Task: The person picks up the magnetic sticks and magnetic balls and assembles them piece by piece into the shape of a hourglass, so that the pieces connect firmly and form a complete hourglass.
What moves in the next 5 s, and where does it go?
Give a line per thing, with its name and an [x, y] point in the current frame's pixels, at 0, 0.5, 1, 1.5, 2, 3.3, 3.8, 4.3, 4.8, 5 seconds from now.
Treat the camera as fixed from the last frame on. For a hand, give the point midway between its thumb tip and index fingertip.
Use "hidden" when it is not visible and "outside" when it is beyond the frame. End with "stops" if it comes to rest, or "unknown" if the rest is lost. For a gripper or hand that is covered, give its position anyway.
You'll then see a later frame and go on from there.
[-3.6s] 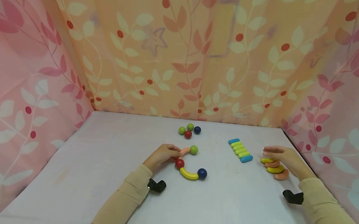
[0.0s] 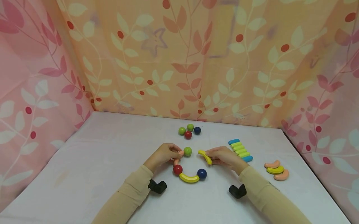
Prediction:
yellow curved magnetic stick: [206, 157] [201, 155] [199, 156] [199, 156] [188, 151] [185, 152] stops
yellow curved magnetic stick: [188, 179] [188, 179] [188, 180] [187, 180] [203, 175] [204, 163] [203, 161] stops
pink curved magnetic stick: [178, 159] [177, 158] [177, 159] [177, 160] [179, 171] [185, 174] stops
green magnetic ball: [187, 152] [187, 152] [188, 153] [188, 153] [179, 158] [177, 163] stops
red magnetic ball: [178, 169] [178, 169] [177, 170] [177, 170] [190, 178] [198, 174] [201, 172] stops
dark blue magnetic ball: [202, 174] [202, 174] [201, 176] [201, 175] [203, 161] [196, 152] [193, 152] stops
left hand: [181, 155] [181, 155] [181, 156] [190, 153] [181, 153] stops
right hand: [205, 154] [200, 153] [202, 155] [199, 174] [203, 162] [200, 156] [200, 158] [202, 153] [231, 137] [237, 136]

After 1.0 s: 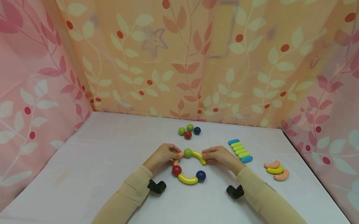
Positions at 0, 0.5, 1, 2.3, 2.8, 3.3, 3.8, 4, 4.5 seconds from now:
yellow curved magnetic stick: [199, 156] [199, 156] [188, 152] [185, 152] stops
yellow curved magnetic stick: [187, 180] [187, 181] [203, 175] [204, 163] [203, 161] stops
pink curved magnetic stick: [177, 159] [177, 161] [178, 171] [185, 174] stops
green magnetic ball: [188, 153] [188, 153] [178, 158] [177, 163] stops
red magnetic ball: [177, 170] [177, 171] [190, 178] [198, 174] [201, 172] stops
dark blue magnetic ball: [201, 176] [201, 176] [203, 161] [196, 153] [193, 152] stops
left hand: [181, 156] [189, 153] [180, 154] stops
right hand: [201, 155] [199, 174] [203, 162] [200, 156] [200, 158] [202, 153] [231, 137] [237, 136] [237, 140]

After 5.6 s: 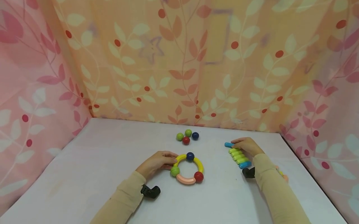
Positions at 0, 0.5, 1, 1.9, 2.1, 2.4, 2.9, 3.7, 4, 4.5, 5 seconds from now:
short blue magnetic stick: [229, 145] [226, 140] [209, 144] [192, 151] stops
right hand: [231, 146] [226, 141] [209, 145] [191, 153] [191, 154] [199, 149] [224, 144] [237, 145] [236, 147] [234, 148] [231, 149]

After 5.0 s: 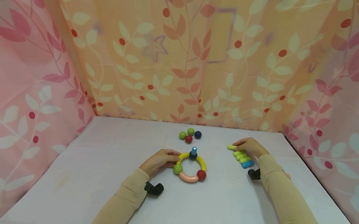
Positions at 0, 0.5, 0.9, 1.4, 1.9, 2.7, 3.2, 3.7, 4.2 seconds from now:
yellow curved magnetic stick: [183, 156] [183, 156] [183, 156] [183, 156] [183, 156] [183, 156] [180, 161] [182, 166] [183, 170]
yellow curved magnetic stick: [203, 162] [203, 162] [203, 162] [203, 162] [203, 162] [203, 162] [198, 157] [195, 154] [193, 154]
pink curved magnetic stick: [188, 179] [188, 179] [188, 179] [188, 179] [188, 179] [188, 179] [195, 178] [202, 173] [204, 170]
green magnetic ball: [178, 169] [178, 169] [178, 169] [178, 169] [178, 169] [178, 169] [181, 174] [190, 175] [194, 177]
red magnetic ball: [201, 175] [201, 175] [201, 175] [201, 175] [201, 175] [201, 176] [204, 170] [205, 161] [203, 159]
dark blue magnetic ball: [193, 156] [193, 156] [193, 156] [193, 156] [193, 156] [193, 156] [189, 154] [184, 155] [182, 158]
short blue magnetic stick: [194, 151] [194, 151] [194, 151] [194, 151] [194, 151] [194, 151] [191, 150] [187, 149] [185, 152]
short lime magnetic stick: [232, 147] [229, 143] [221, 150] [209, 159] [203, 165] [202, 166] [204, 162] [205, 155] [203, 152]
right hand: [234, 148] [229, 146] [220, 151] [208, 161] [202, 166] [201, 173] [205, 169] [207, 161] [205, 158]

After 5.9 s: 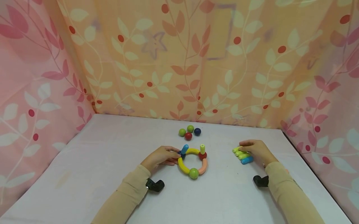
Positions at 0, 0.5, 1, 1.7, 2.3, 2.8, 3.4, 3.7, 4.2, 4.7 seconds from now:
yellow curved magnetic stick: [182, 167] [182, 167] [182, 167] [182, 167] [182, 167] [184, 169] [185, 170] [186, 173] [189, 174] [189, 175]
green magnetic ball: [194, 174] [194, 174] [194, 174] [194, 174] [194, 174] [196, 175] [198, 175] [199, 177] stops
dark blue magnetic ball: [182, 155] [182, 155] [182, 155] [182, 155] [182, 155] [181, 158] [182, 159] [181, 162] [182, 163] [182, 165]
short blue magnetic stick: [185, 149] [185, 149] [185, 149] [185, 149] [185, 149] [185, 151] [187, 151] [188, 152] [189, 154] [191, 157]
short lime magnetic stick: [237, 149] [233, 148] [225, 142] [200, 158] [196, 164] [198, 165] stops
left hand: [180, 155] [180, 155] [180, 155] [180, 155] [180, 155] [183, 151] [187, 153] [188, 155] [190, 157] [193, 156]
right hand: [239, 146] [235, 147] [225, 143] [200, 160] [196, 164] [197, 162] [198, 161] [199, 162] [202, 155] [199, 156]

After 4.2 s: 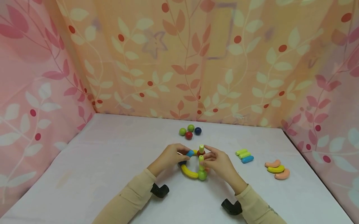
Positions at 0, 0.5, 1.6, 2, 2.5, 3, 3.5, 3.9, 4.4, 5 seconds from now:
pink curved magnetic stick: [208, 169] hidden hidden hidden hidden [207, 161] stops
left hand: [190, 156] [193, 156] [194, 157] [193, 157] [193, 157] [186, 156] [179, 130] [182, 131] [179, 132] [184, 134]
right hand: [202, 154] [199, 156] [198, 157] [198, 156] [198, 156] [203, 165] stops

